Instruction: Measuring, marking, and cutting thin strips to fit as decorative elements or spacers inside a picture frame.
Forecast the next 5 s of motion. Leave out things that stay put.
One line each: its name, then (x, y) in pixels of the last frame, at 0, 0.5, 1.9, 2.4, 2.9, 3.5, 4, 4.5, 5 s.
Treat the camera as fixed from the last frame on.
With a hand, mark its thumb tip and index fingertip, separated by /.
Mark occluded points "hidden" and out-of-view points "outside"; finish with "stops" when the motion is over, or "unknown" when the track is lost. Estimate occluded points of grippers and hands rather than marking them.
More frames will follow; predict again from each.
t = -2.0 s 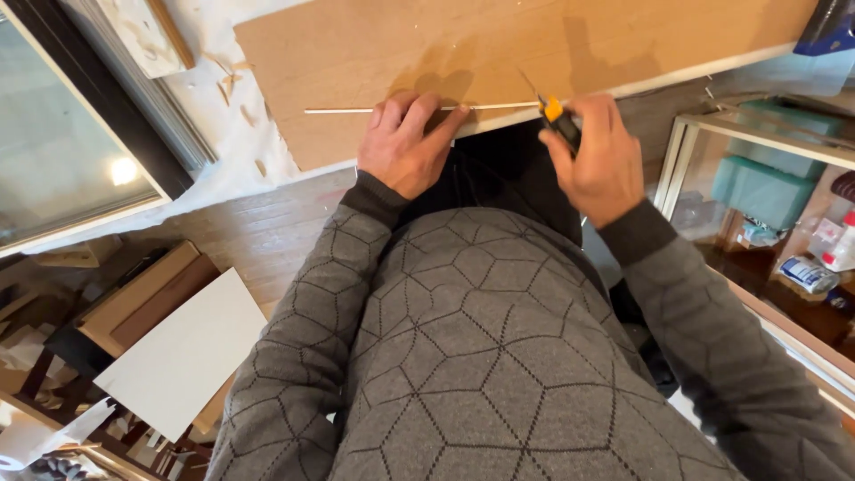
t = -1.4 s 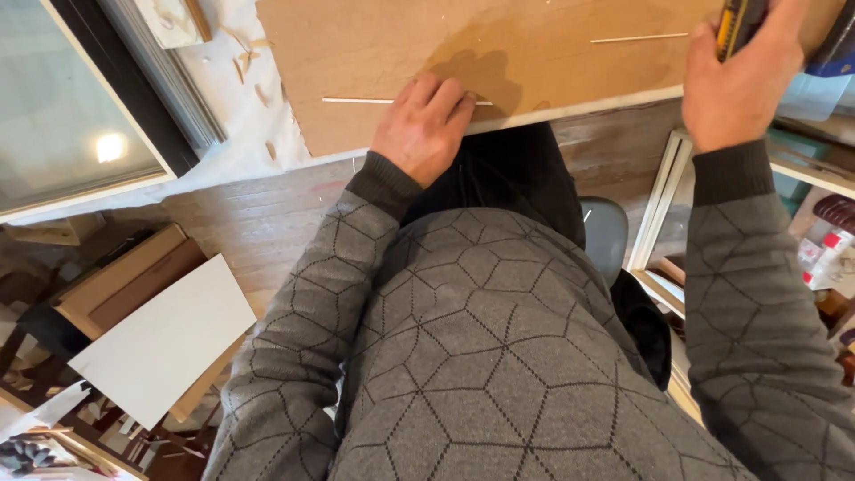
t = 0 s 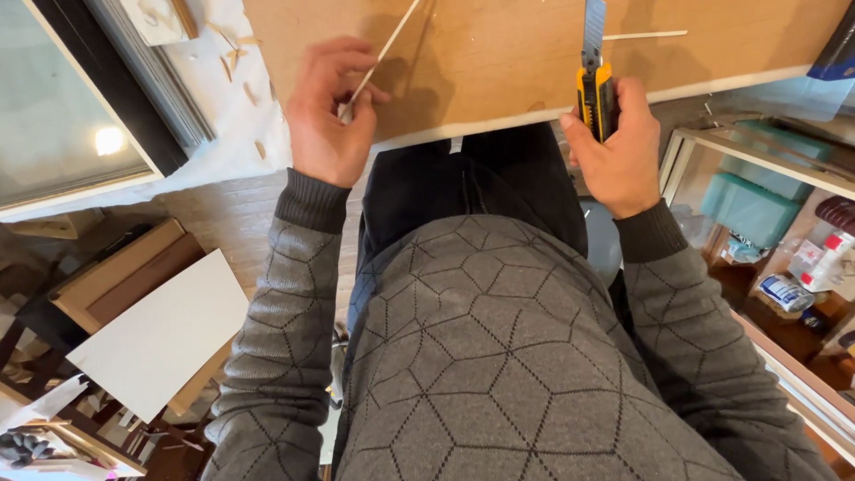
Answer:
yellow and black utility knife: (594, 91) (588, 100) (569, 129) (578, 133) (584, 142) (543, 152) (529, 138) stops
long thin wooden strip: (382, 53) (431, 101) (436, 94) (421, 89) (454, 64) (493, 33) stops
left hand: (362, 96)/(369, 64) (377, 121)/(390, 107) (377, 125)/(400, 101) (383, 91)/(403, 73) unknown
right hand: (567, 116)/(591, 102) (562, 126)/(587, 109) (549, 149)/(570, 137) (560, 151)/(581, 139) (567, 161)/(594, 140) (541, 173)/(558, 149) (529, 162)/(544, 138) stops

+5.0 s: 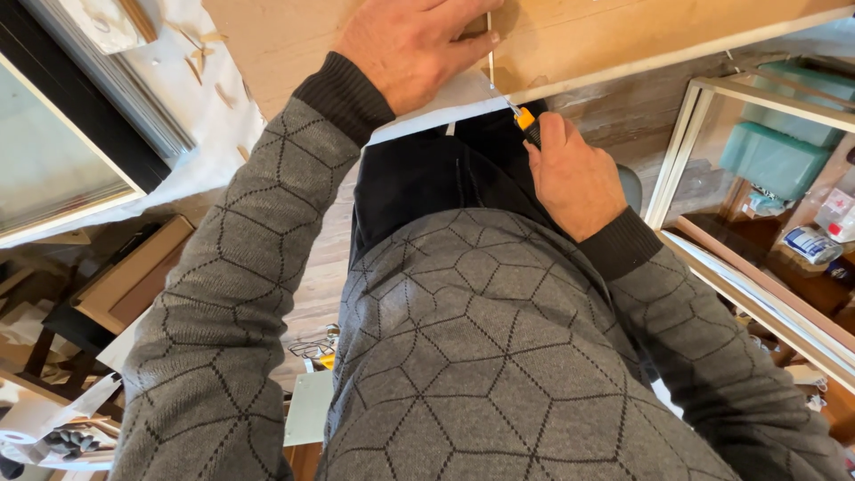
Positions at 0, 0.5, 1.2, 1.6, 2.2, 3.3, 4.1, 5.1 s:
yellow and black utility knife: (528, 124) (525, 129) (531, 136) (678, 83) outside stops
long thin wooden strip: (490, 20) (490, 27) (488, 30) (484, 18) (472, 12) outside outside outside
left hand: (465, 54)/(480, 39) (468, 51)/(481, 36) (453, 59)/(479, 37) (455, 59)/(479, 36) (495, 40)/(496, 20) outside outside outside
right hand: (528, 150)/(547, 129) (527, 152)/(546, 138) (533, 163)/(553, 148) (660, 110)/(694, 83) (614, 18)/outside outside outside outside

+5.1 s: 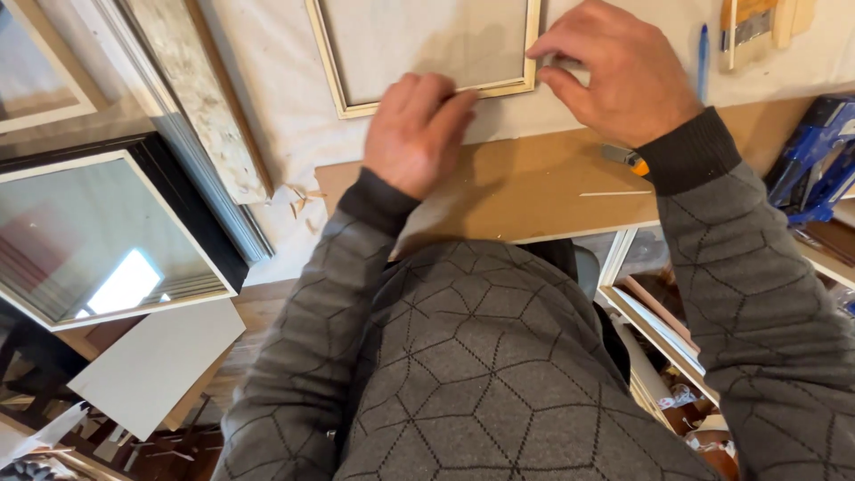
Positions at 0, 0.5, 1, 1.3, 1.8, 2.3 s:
left hand: (455, 112)/(461, 92) (490, 105)/(498, 89) (479, 117)/(490, 97) (398, 110)/(386, 89) (350, 107)/(332, 72) (269, 37)/outside
right hand: (552, 68)/(547, 54) (557, 73)/(545, 71) (566, 71)/(557, 67) (567, 74)/(563, 57) (561, 69)/(565, 15) (680, 37)/(728, 0)

